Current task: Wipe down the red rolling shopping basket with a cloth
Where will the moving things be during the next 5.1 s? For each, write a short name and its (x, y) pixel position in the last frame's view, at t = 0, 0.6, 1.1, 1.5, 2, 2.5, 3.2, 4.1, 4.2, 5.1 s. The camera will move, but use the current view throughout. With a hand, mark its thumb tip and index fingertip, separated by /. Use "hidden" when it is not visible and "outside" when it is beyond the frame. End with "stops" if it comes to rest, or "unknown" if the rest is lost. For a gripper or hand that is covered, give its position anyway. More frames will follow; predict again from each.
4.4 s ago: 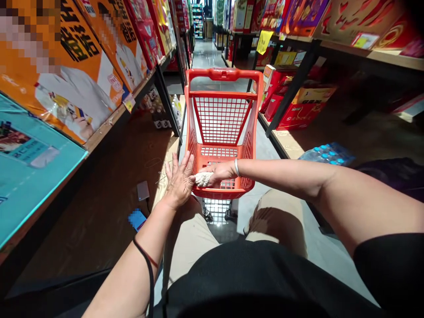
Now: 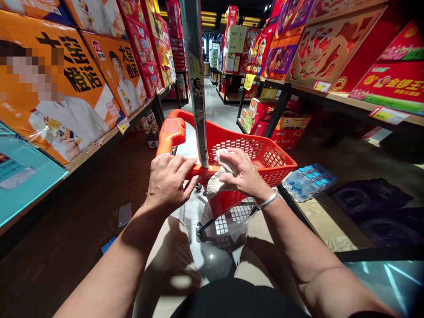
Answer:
red rolling shopping basket: (229, 163) (226, 162) (228, 166) (229, 164) (227, 158) (223, 160) (218, 162) (208, 160) (207, 160) (204, 162)
white cloth: (219, 178) (239, 158) (224, 164) (249, 162) (205, 160) (218, 160) (202, 166) (201, 184) (204, 165) (211, 165)
left hand: (196, 176)/(196, 161) (196, 174)/(196, 160) (195, 174)/(196, 158) (196, 171)/(195, 156) (193, 173)/(190, 158) (191, 173)/(188, 158) (172, 170)/(181, 157) (171, 168)/(170, 160) (172, 166)/(168, 160) (192, 175)/(195, 156)
right hand: (216, 179)/(218, 159) (239, 163)/(242, 148) (218, 181)/(211, 166) (244, 169)/(241, 162) (199, 169)/(194, 157) (216, 163)/(214, 150) (192, 185)/(183, 183) (196, 202)/(188, 202) (199, 181)/(187, 177) (210, 176)/(201, 169)

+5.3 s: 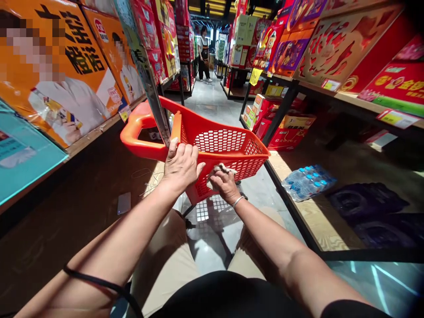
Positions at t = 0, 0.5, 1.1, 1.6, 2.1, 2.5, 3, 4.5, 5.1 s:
white cloth: (219, 174) (227, 162) (250, 153) (211, 164) (263, 158) (259, 155) (254, 151) (244, 177) (237, 171)
left hand: (202, 161)/(200, 149) (195, 159)/(192, 155) (196, 160)/(190, 154) (203, 161)/(201, 157) stops
right hand: (216, 180)/(210, 178) (230, 165)/(225, 157) (248, 157)/(260, 142) (212, 166)/(207, 153) (261, 164)/(260, 154) unknown

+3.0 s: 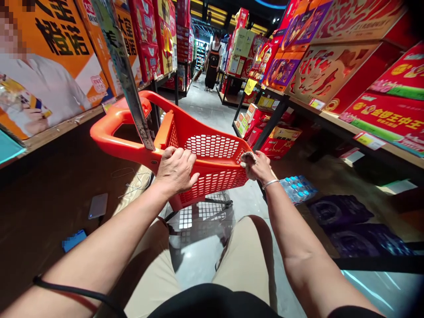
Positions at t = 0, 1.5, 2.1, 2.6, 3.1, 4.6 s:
white cloth: (246, 160) (235, 185) (228, 179) (222, 173) (253, 171) hidden
left hand: (197, 171)/(193, 162) (197, 171)/(192, 162) (197, 172)/(193, 163) (196, 171)/(192, 163) (195, 164)/(194, 153) (208, 181)/(213, 166)
right hand: (247, 158)/(247, 156) (235, 183)/(233, 175) unknown

